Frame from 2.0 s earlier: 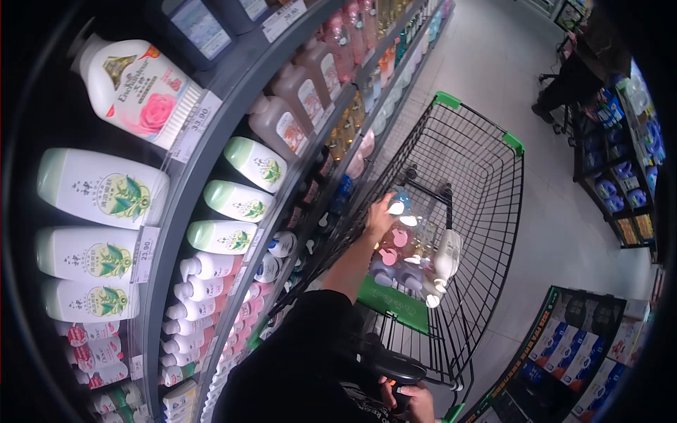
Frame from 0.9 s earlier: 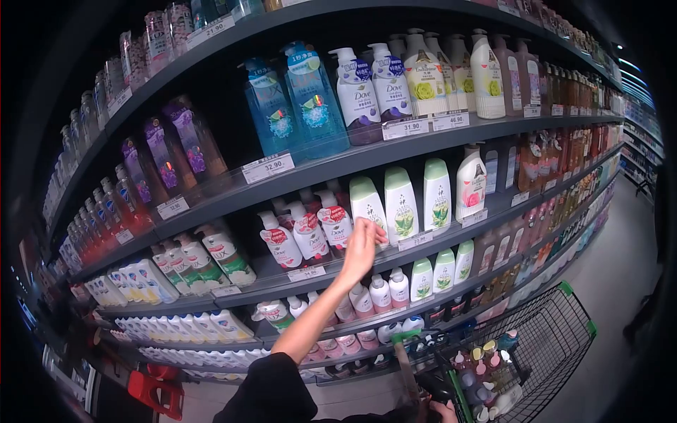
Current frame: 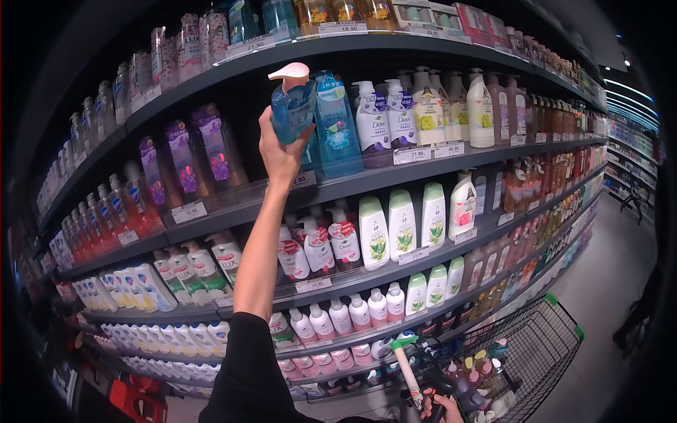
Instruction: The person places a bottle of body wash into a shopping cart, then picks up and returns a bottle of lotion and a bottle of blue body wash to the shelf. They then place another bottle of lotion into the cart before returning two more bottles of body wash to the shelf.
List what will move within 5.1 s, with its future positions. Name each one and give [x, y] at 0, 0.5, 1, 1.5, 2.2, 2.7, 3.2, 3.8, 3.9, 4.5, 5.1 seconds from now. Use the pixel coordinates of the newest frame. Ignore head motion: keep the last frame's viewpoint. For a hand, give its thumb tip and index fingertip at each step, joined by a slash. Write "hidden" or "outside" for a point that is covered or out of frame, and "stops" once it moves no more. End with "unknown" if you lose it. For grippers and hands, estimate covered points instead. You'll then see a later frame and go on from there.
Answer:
blue LUX body wash pump bottle: [293, 108] [385, 313] [417, 362] [436, 354] [523, 335] [511, 359] stops
black handheld barcode scanner: [437, 385] [454, 394] outside outside [495, 413] [495, 409] [502, 402] [504, 412] [502, 420] stops
left hand: [313, 127]/[277, 107] [354, 298]/[386, 280] [404, 342]/[445, 363] [428, 341]/[460, 351] [530, 337]/[531, 322] [509, 363]/[520, 351] [512, 363]/[512, 349] [498, 351]/[501, 346] [489, 353]/[492, 347] [448, 381]/[456, 372] [448, 379]/[452, 376]
right hand: [436, 398]/[430, 394] [451, 411]/[439, 401] outside outside [489, 422]/[479, 417] [491, 414]/[480, 414] [497, 409]/[484, 409] [490, 413]/[491, 420] [487, 420]/outside outside outside

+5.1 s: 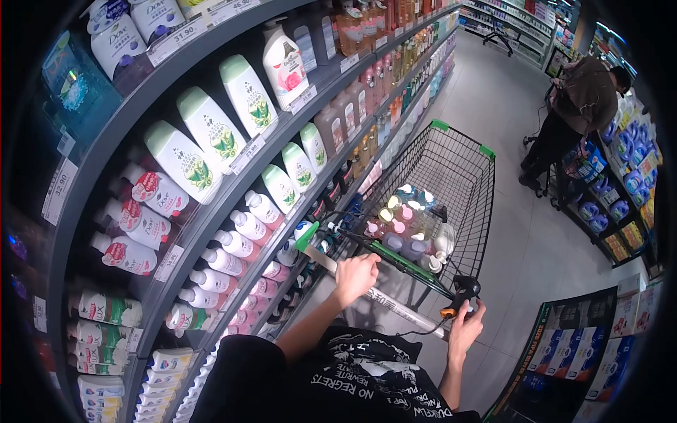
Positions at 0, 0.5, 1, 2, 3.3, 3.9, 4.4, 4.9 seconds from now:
blue LUX body wash pump bottle: [426, 199] [426, 199] [426, 199] [416, 224] [322, 268] [35, 261] hidden hidden
black handheld barcode scanner: [464, 290] [435, 312] stops
wire shopping cart with green trim: [434, 214] [421, 212] [410, 219] [419, 220] [400, 245] [400, 245] [406, 250] [405, 240]
left hand: [374, 268]/[376, 262] [374, 273]/[371, 271] [363, 287]/[358, 288] [347, 320]/[347, 315] [333, 289]/[308, 238] unknown
right hand: [467, 302]/[477, 301] [479, 311]/[478, 313] [473, 325]/[468, 328] [410, 234]/[417, 214] [285, 202]/[300, 187] [273, 289]/[272, 287] stops

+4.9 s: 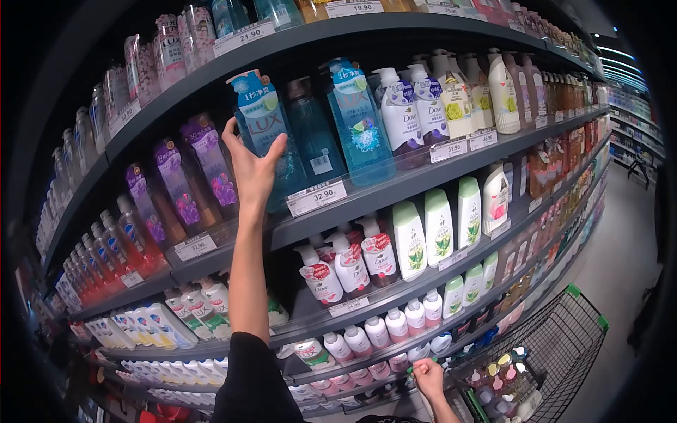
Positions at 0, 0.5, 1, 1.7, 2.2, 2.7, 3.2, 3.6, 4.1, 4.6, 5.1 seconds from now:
blue LUX body wash pump bottle: [520, 354] [520, 354] [520, 354] [520, 356] [518, 353] [532, 326] [466, 333] [410, 251] [287, 105] [305, 108] [316, 120]
blue LUX body wash pump bottle: [267, 137] [267, 150] stops
wire shopping cart with green trim: [540, 357] [538, 355] [531, 360] [544, 344] [539, 343] [540, 355] [529, 357] [529, 357] [530, 361] [536, 363] [540, 361]
left hand: [285, 136]/[238, 120] [281, 142]/[235, 132] [300, 163]/[285, 141] [458, 391]/[465, 385] [459, 387]/[467, 383] [468, 377]/[475, 367] [479, 336]/[472, 304] [423, 275]/[392, 224] [330, 98]/[262, 82] [331, 98]/[269, 81] [333, 109]/[284, 92]
right hand: [414, 368]/[414, 367] [415, 367]/[414, 367] [415, 367]/[415, 367] [517, 349]/[523, 342] [523, 351]/[523, 351] [546, 306]/[548, 295] [494, 275]/[496, 261] [417, 355]/[416, 356] [396, 380]/[397, 376] stops

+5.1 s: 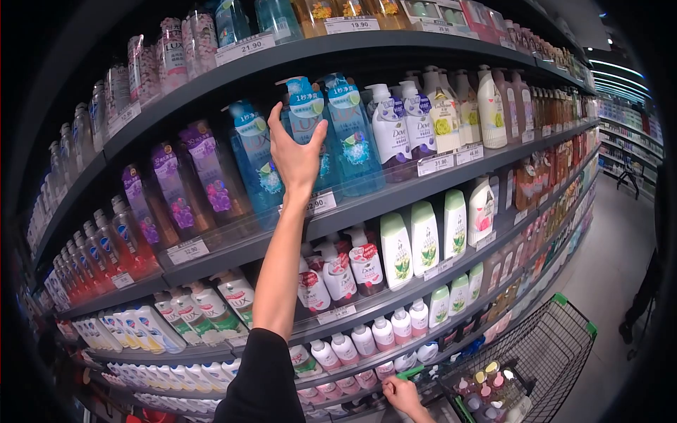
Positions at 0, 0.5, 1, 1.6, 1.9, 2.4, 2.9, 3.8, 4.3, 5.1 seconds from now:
wire shopping cart with green trim: [526, 365] [522, 361] [523, 364] [536, 363] [543, 366] [548, 361] [550, 338] [548, 315] [559, 268] [573, 296]
white Enchanteur pump bottle: [518, 409] [518, 409] [518, 409] [518, 409] [518, 409] [518, 409] [520, 412] [552, 341] [512, 301] [485, 94]
left hand: [327, 123]/[281, 105] [320, 127]/[276, 109] [316, 126]/[278, 107] [450, 301]/[455, 294] [435, 390]/[440, 385] [440, 385]/[446, 379] [444, 382]/[451, 373] [467, 368]/[468, 360] [514, 315]/[508, 292] [500, 123]/[475, 104]
right hand: [385, 388]/[386, 384] [385, 387]/[385, 385] [386, 387]/[386, 384] [385, 391]/[385, 387] [413, 406]/[412, 399] [495, 391]/[496, 386] outside/[494, 421] [564, 335]/[565, 327] [533, 265]/[528, 261] [496, 330]/[492, 331]

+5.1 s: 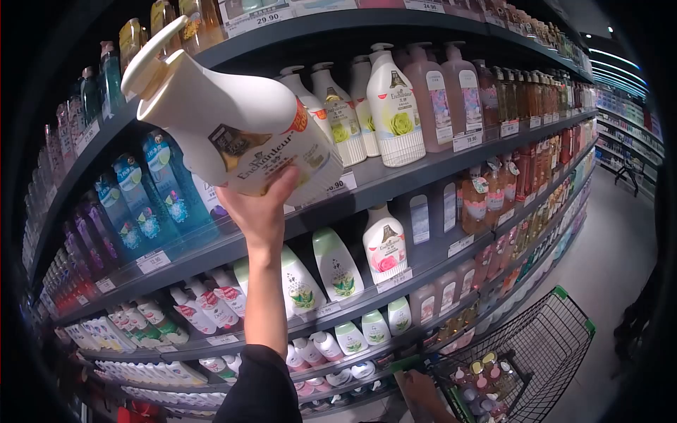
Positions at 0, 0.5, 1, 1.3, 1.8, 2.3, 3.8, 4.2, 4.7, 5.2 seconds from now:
wire shopping cart with green trim: [518, 357] [530, 357] [534, 358] [532, 357] [529, 366] [531, 363] [534, 356] [534, 356] [534, 356] [533, 363]
white Enchanteur pump bottle: [243, 127] [295, 102] [309, 117] [302, 127] [295, 117] hidden [294, 129] stops
white Enchanteur pump bottle: outside outside outside outside outside [500, 421] [474, 372] [440, 326] [350, 71] [353, 95]
left hand: [290, 165]/[255, 139] [321, 120]/[288, 101] [329, 130]/[298, 115] [321, 136]/[313, 123] [318, 137]/[292, 116] [453, 400]/[458, 397] [474, 392]/[477, 360] [450, 348]/[436, 315] [390, 100]/[338, 77] [370, 80]/[330, 67]
right hand: [405, 380]/[404, 377] [420, 376]/[423, 375] [419, 375]/[424, 375] [421, 375]/[427, 373] [506, 355]/[504, 351] [505, 412]/[505, 410] [510, 355]/[505, 339] [452, 333]/[457, 289] [424, 336]/[435, 318] [413, 376]/[414, 369]

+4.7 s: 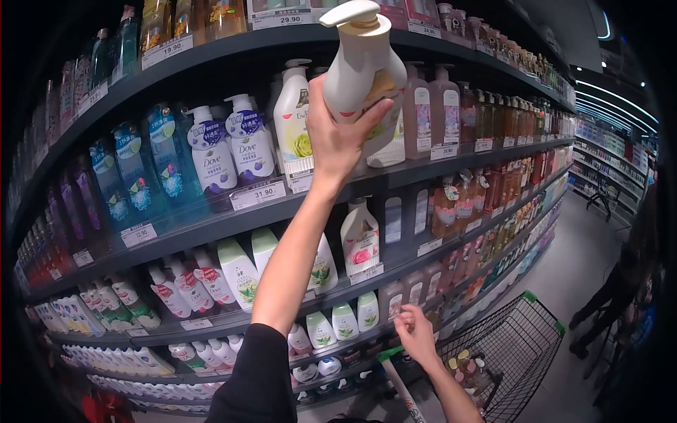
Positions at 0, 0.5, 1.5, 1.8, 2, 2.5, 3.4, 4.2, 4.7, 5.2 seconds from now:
wire shopping cart with green trim: [497, 354] [499, 358] [498, 353] [500, 352] [499, 351] [497, 353] [510, 359] [518, 345] [523, 325] [533, 313]
white Enchanteur pump bottle: [363, 79] [357, 99] [361, 117] [356, 118] [354, 120] [350, 122] [388, 138] hidden hidden hidden
left hand: [391, 107]/[351, 83] [372, 89]/[338, 73] [373, 104]/[345, 81] [366, 104]/[342, 82] [362, 105]/[349, 82] [363, 111]/[362, 88] [409, 353]/[415, 353] [428, 356]/[431, 356] [454, 347]/[456, 344] [472, 338]/[473, 336]
right hand: [396, 323]/[406, 307] [384, 366]/[385, 360] [382, 368]/[383, 364] [383, 368]/[383, 364] [384, 367]/[384, 363] [385, 367]/[385, 363] [380, 386]/[380, 382] [475, 385]/[476, 383] [489, 356]/[498, 354] [494, 354]/[500, 347]

